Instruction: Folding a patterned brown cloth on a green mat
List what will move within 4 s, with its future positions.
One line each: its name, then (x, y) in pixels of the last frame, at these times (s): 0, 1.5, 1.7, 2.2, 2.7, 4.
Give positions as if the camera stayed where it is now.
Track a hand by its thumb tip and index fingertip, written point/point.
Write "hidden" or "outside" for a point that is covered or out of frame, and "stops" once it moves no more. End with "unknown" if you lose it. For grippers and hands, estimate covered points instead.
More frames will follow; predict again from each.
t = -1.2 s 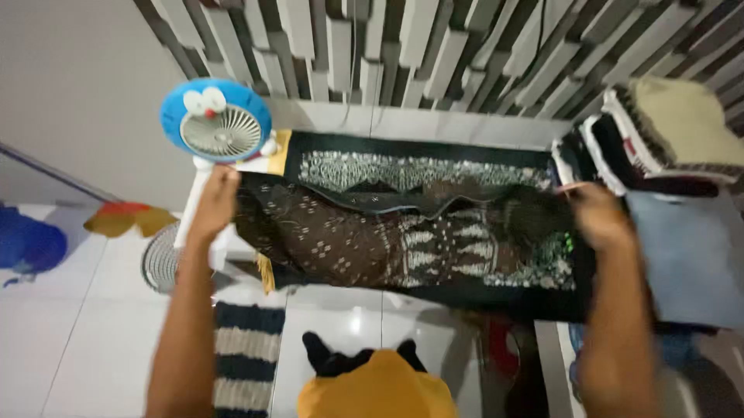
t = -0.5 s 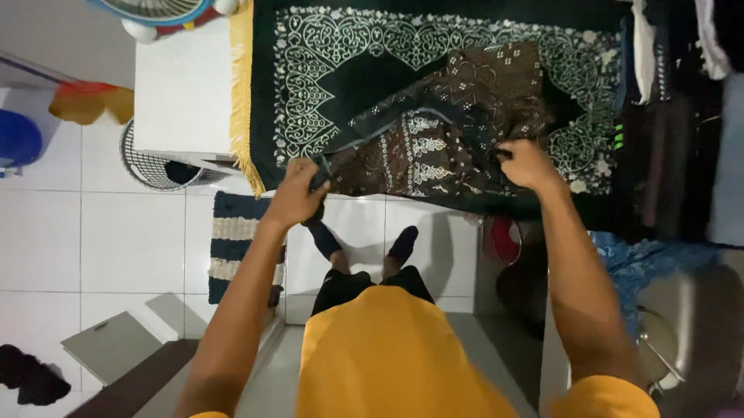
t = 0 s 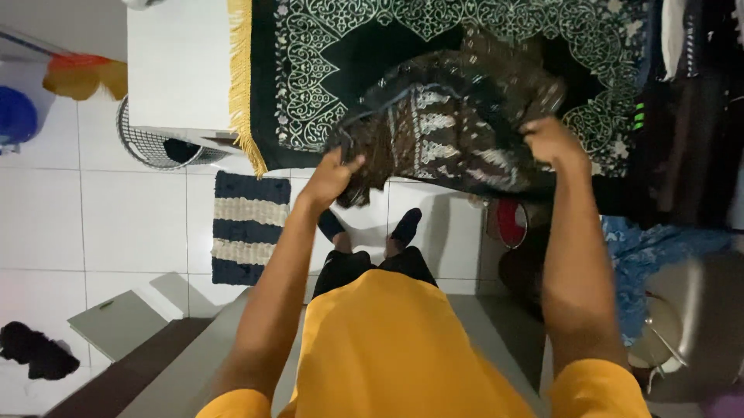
patterned brown cloth: (448, 122) (403, 161) (399, 165) (381, 209) (389, 193) (387, 191)
left hand: (366, 159)/(367, 158) outside outside outside (367, 59)/(373, 43) (413, 78)/(399, 62)
right hand: (527, 142)/(521, 132) outside outside (630, 50)/(627, 40) (449, 75)/(455, 63) (421, 109)/(435, 75)

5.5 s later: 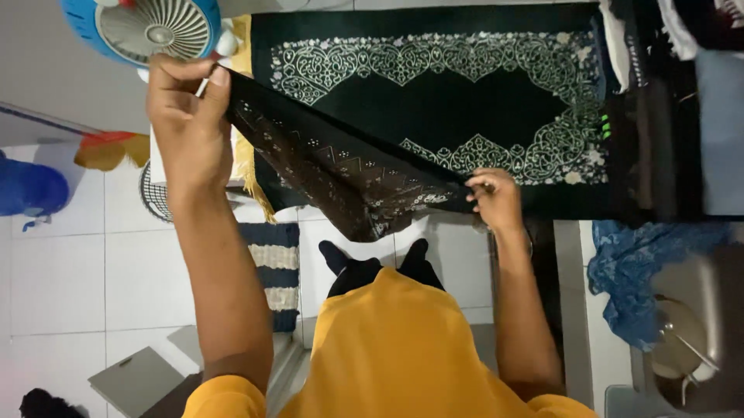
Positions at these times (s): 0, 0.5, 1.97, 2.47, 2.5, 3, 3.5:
patterned brown cloth: (343, 174) (330, 183) (402, 153) (406, 141) (410, 156) (411, 76) (422, 107)
left hand: (221, 73)/(202, 78) (151, 90)/(132, 99) (34, 32)/(34, 33) (84, 47)/(82, 58) (95, 50)/(91, 59) outside outside
right hand: (477, 186)/(469, 186) (483, 204)/(480, 202) outside outside outside outside outside

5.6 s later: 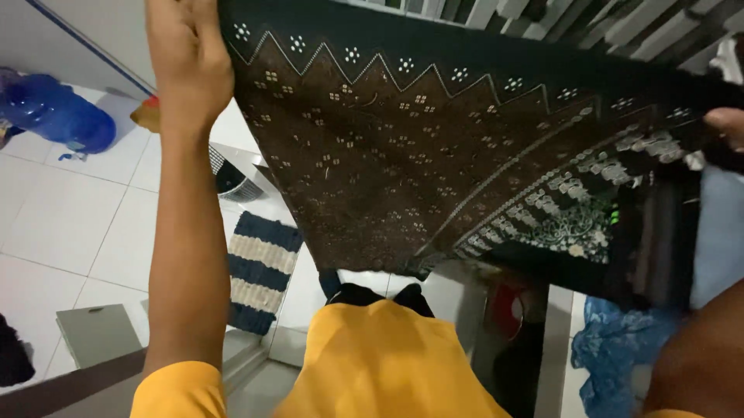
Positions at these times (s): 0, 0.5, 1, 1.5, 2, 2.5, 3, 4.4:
patterned brown cloth: (407, 151) (413, 169) (443, 109) (444, 182) (453, 136) (476, 14) outside (458, 38)
left hand: outside (229, 39)/(231, 44) (313, 157)/(312, 150) (319, 166)/(322, 161) outside/(309, 9) outside outside outside
right hand: (679, 125)/(704, 79) (656, 131)/(660, 126) (511, 216)/(546, 182) (561, 218)/(578, 186) (732, 62)/(727, 69) outside outside outside

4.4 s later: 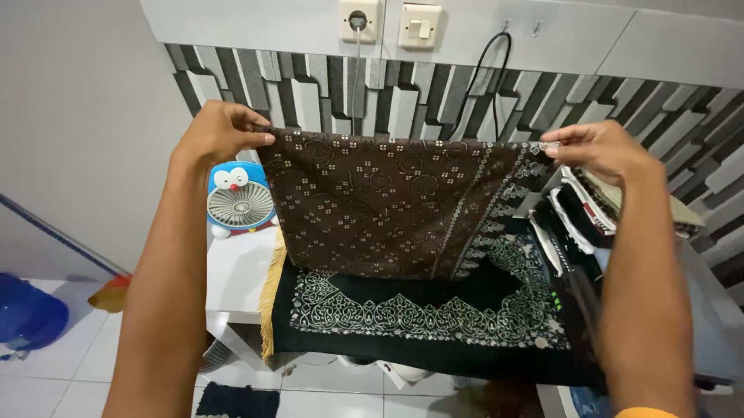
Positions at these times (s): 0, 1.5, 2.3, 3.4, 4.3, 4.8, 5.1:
patterned brown cloth: (395, 207) (388, 308) (382, 318) (390, 315) stops
left hand: (273, 139)/(267, 131) (271, 391)/(274, 383) (284, 399)/(282, 395) (279, 384)/(276, 369) (281, 379)/(280, 363) (279, 372)/(275, 356) (280, 371)/(275, 353)
right hand: (550, 156)/(543, 141) (546, 387)/(541, 385) (532, 399)/(528, 394) (544, 390)/(540, 386) (541, 388)/(538, 381) (537, 386)/(536, 377) (543, 383)/(544, 373)

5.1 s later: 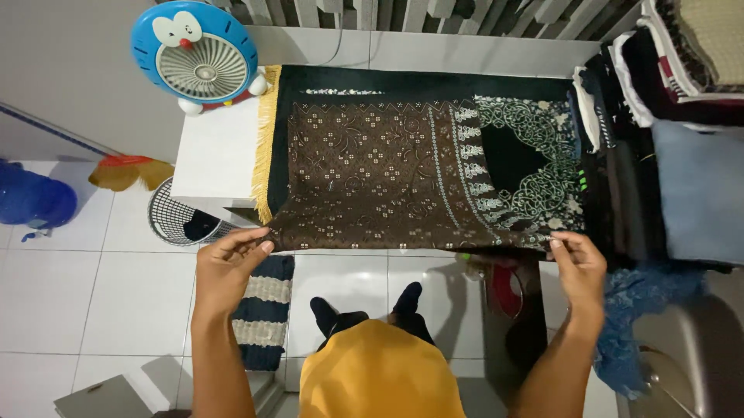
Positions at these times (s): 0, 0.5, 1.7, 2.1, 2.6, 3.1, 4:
patterned brown cloth: (389, 178) (389, 179) (387, 92) (383, 41) (370, 13) (393, 5) (403, 183)
left hand: (273, 246)/(265, 229) (275, 238)/(269, 223) (193, 27)/(183, 3) outside outside outside (255, 280)/(251, 276)
right hand: (554, 242)/(557, 233) (554, 230)/(555, 223) (605, 63)/(613, 37) outside outside outside (605, 240)/(608, 233)

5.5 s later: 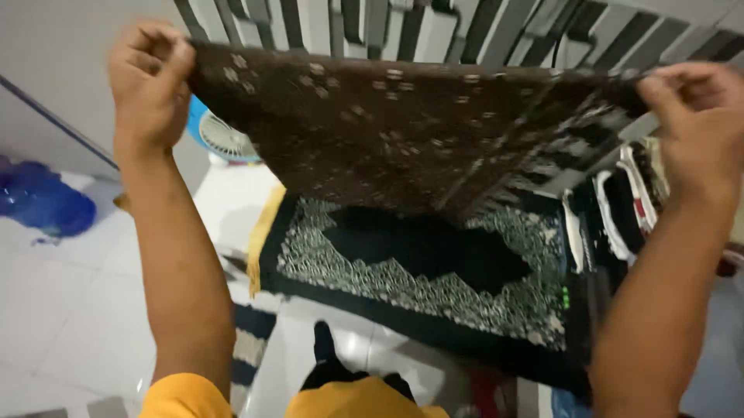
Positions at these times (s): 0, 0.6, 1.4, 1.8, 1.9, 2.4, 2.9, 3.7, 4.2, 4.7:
patterned brown cloth: (401, 128) (445, 174) (429, 179) (414, 190) (398, 197) (347, 183) (354, 174) (432, 95) (361, 117) (288, 110)
left hand: (188, 40)/(179, 40) (242, 19)/(237, 12) (457, 102)/(459, 71) (407, 81)/(407, 71) (390, 72)/(391, 64) (316, 17)/(317, 7) outside outside outside (232, 68)/(232, 63)
right hand: (644, 79)/(660, 74) outside (471, 80)/(447, 65) (441, 100)/(432, 75) (432, 112)/(432, 89) (432, 131)/(431, 106) (433, 125)/(438, 114) outside (456, 11)/outside (405, 15)/(399, 11)

